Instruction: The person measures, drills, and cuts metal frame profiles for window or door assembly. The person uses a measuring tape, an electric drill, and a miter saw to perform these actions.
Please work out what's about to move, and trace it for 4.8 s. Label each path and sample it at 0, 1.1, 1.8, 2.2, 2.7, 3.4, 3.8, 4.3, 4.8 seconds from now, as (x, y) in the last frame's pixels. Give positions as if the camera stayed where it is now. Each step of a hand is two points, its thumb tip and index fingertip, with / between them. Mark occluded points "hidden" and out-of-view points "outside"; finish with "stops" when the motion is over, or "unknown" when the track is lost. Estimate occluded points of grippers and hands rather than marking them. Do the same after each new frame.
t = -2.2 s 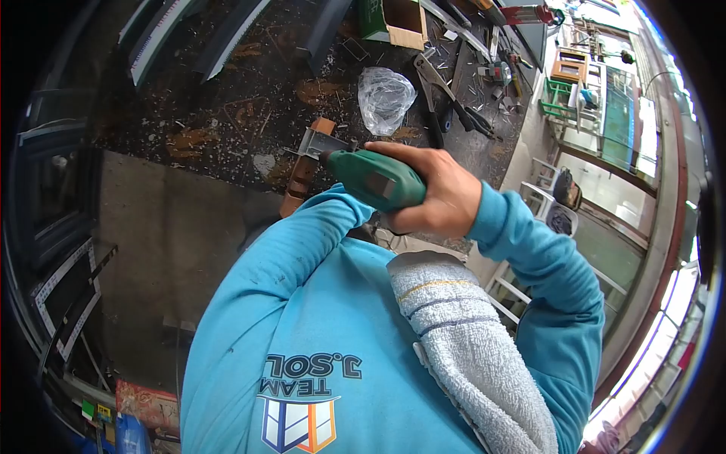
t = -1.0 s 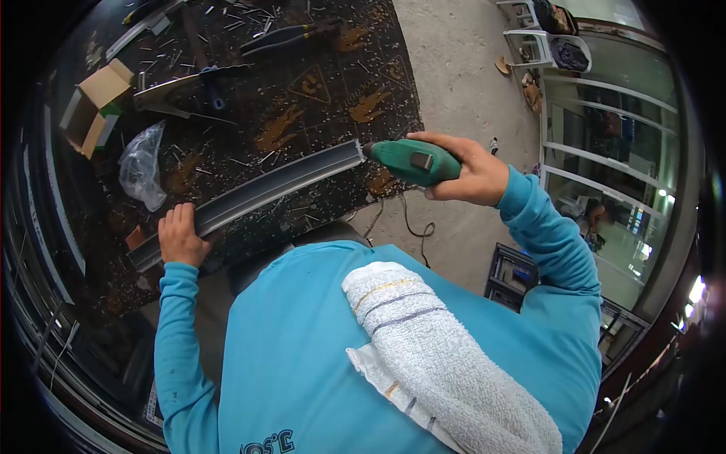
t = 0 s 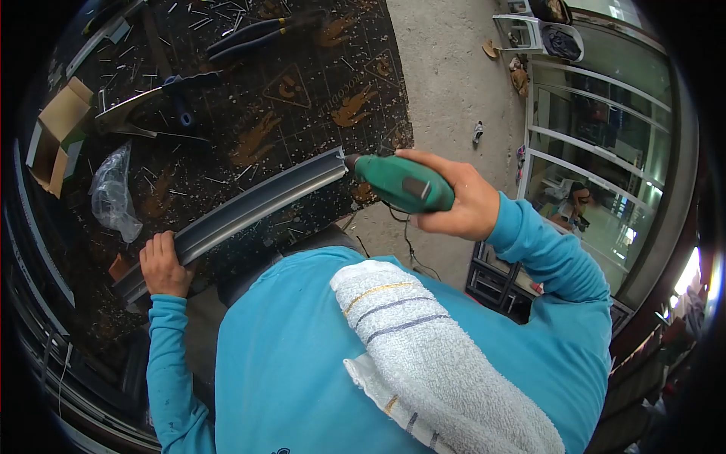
green electric drill: (403, 184) (396, 197) (402, 205) (395, 208) (389, 196) (398, 114) (369, 107) (363, 149) (363, 149)
dark gray metal frame profile: (238, 215) (236, 211) (238, 213) (239, 212) (236, 211) (254, 193) (149, 140) (151, 149) (193, 321)
notched wooden block: (119, 268) (119, 268) (119, 268) (119, 268) (119, 268) (119, 268) (119, 268) (119, 268) (189, 249)
left hand: (188, 257)/(172, 233) (185, 259)/(171, 233) (187, 261)/(170, 232) (186, 258)/(172, 232) (187, 260)/(172, 233) (187, 263)/(172, 243) (164, 268)/(129, 276) (212, 305)/(163, 274) (167, 300)/(159, 283)
right hand: (429, 221)/(405, 156) (429, 236)/(403, 162) (434, 243)/(408, 174) (432, 243)/(399, 175) (438, 232)/(404, 170) (411, 168)/(446, 96) (347, 151)/(381, 101) (131, 145)/(145, 68) (176, 349)/(86, 224)

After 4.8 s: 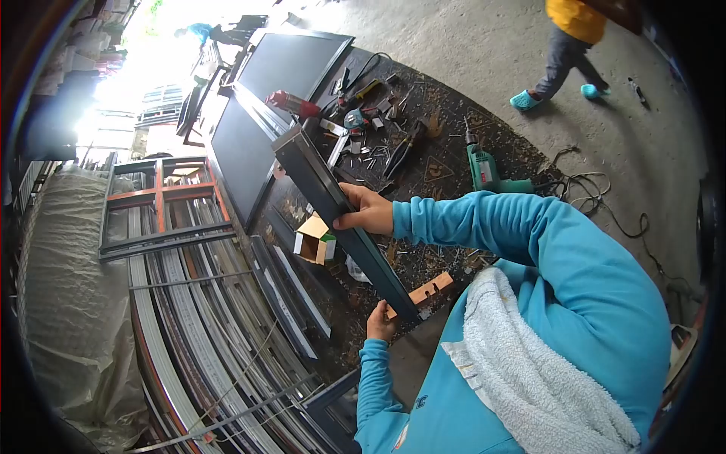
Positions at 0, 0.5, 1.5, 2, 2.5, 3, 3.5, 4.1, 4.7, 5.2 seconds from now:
dark gray metal frame profile: (346, 227) (330, 251) (296, 282) (294, 290) (353, 276) (442, 261) (467, 269) (533, 268) (613, 234) (631, 183)
notched wooden block: (421, 294) (416, 264) (434, 251) (428, 268) (412, 292) (397, 301) (372, 298) (362, 326) (375, 320) (375, 320)
left hand: (395, 317)/(389, 304) (403, 305)/(399, 292) (393, 274)/(412, 268) (382, 288)/(401, 279) (362, 303)/(377, 288) (343, 287)/(363, 285) (326, 278)/(343, 281) (388, 293)/(377, 293) (508, 334)/(509, 324) (635, 169)/(626, 150)
right hand: (336, 225)/(323, 204) (327, 264)/(308, 234) (290, 288)/(266, 261) (288, 294)/(262, 266) (320, 233)/(312, 212) (494, 209)/(485, 198) (552, 246)/(537, 225) (530, 258)/(532, 220) (666, 212)/(660, 204) (654, 239)/(649, 226)

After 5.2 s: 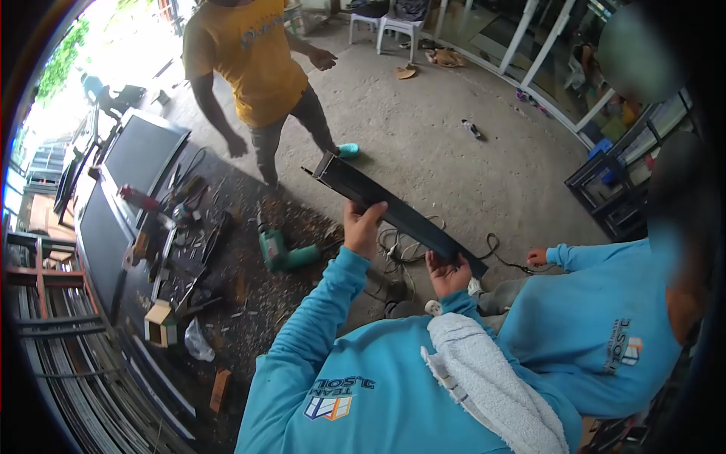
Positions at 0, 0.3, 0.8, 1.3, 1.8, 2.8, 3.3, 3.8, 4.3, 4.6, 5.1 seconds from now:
dark gray metal frame profile: (399, 216) (449, 194) (487, 162) (497, 101) (537, 86) (621, 131) (640, 172) (654, 199) (655, 210) (668, 224) (676, 254)
left hand: (382, 203)/(372, 190) (445, 177)/(442, 166) (491, 142)/(490, 131) (505, 84)/(506, 78) (545, 71)/(547, 68) (626, 130)/(627, 131) (652, 169)/(652, 171) (666, 194)/(666, 196) (658, 191)/(656, 196) (664, 201)/(663, 207) (667, 237)/(665, 238)
right hand: (459, 253)/(448, 244) (481, 252)/(472, 239) (499, 226)/(490, 216) (497, 158)/(488, 158) (518, 130)/(510, 127) (605, 145)/(606, 151) (623, 170)/(623, 175) (639, 208)/(639, 213) (654, 224)/(652, 222) (671, 229)/(669, 231) (676, 251)/(675, 256)

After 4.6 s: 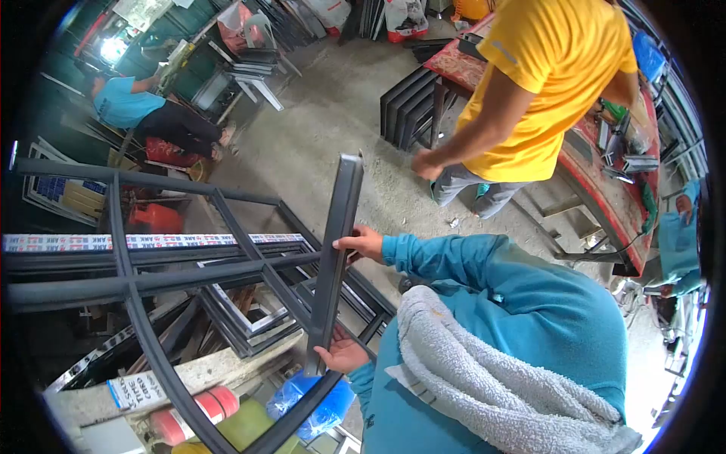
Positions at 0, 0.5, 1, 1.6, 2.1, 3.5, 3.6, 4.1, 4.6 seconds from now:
dark gray metal frame profile: (332, 267) (277, 148) (265, 96) (280, 78) (283, 77) (310, 92) (316, 96) (322, 100) (309, 92)
left hand: (313, 349)/(319, 329) (288, 221)/(293, 221) (261, 156)/(263, 159) (274, 123)/(275, 126) (285, 117)/(285, 119) (284, 121)/(284, 123) (284, 122)/(284, 123) (285, 124)/(285, 125) (300, 96)/(302, 99)
right hand: (335, 243)/(335, 239) (277, 153)/(277, 144) (263, 101)/(266, 94) (277, 88)/(288, 80) (278, 92)/(290, 86) (302, 110)/(315, 104) (308, 114)/(322, 108) (312, 117)/(327, 110) (304, 107)/(317, 99)

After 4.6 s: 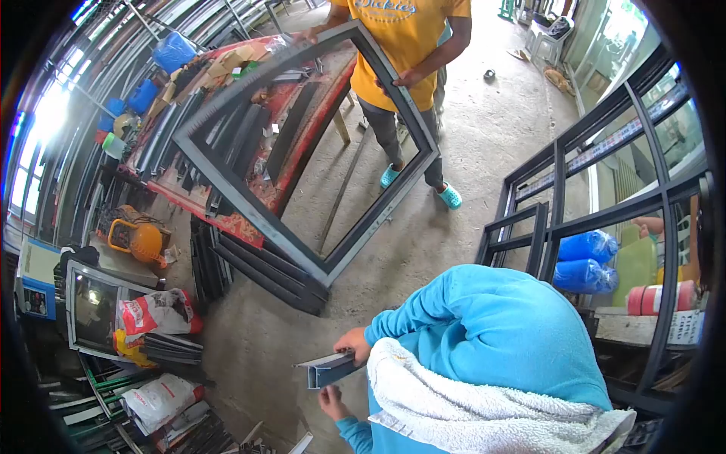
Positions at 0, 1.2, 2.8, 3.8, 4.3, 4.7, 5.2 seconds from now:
dark gray metal frame profile: (332, 368) (326, 398) hidden (255, 445) outside outside (257, 448)
left hand: (329, 387)/(330, 386) (318, 401)/(305, 394) unknown
right hand: (356, 366)/(339, 356) (351, 384)/(330, 382) unknown

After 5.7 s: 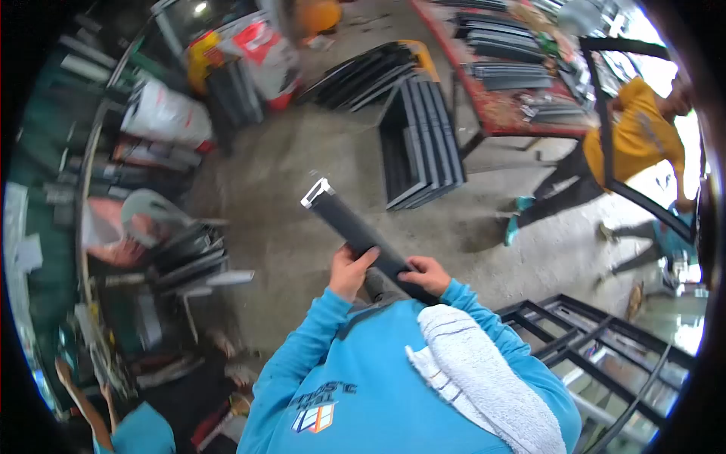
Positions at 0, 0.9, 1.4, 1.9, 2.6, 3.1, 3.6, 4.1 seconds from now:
dark gray metal frame profile: (369, 244) (338, 256) (333, 248) (314, 260) (414, 254) (446, 253) (400, 247) (387, 251)
left hand: (374, 250)/(372, 242) (307, 238)/(311, 228) (311, 232)/(305, 216) (298, 253)/(291, 236) (413, 246)/(401, 228) (447, 248)/(433, 227) (389, 256)/(381, 239) (407, 263)/(389, 236)
right hand: (401, 278)/(399, 272) (435, 327)/(433, 332) (411, 338)/(409, 341) (422, 323)/(421, 325) (452, 333)/(448, 334) (464, 326)/(464, 327) (454, 286)/(454, 262) (436, 295)/(435, 273)

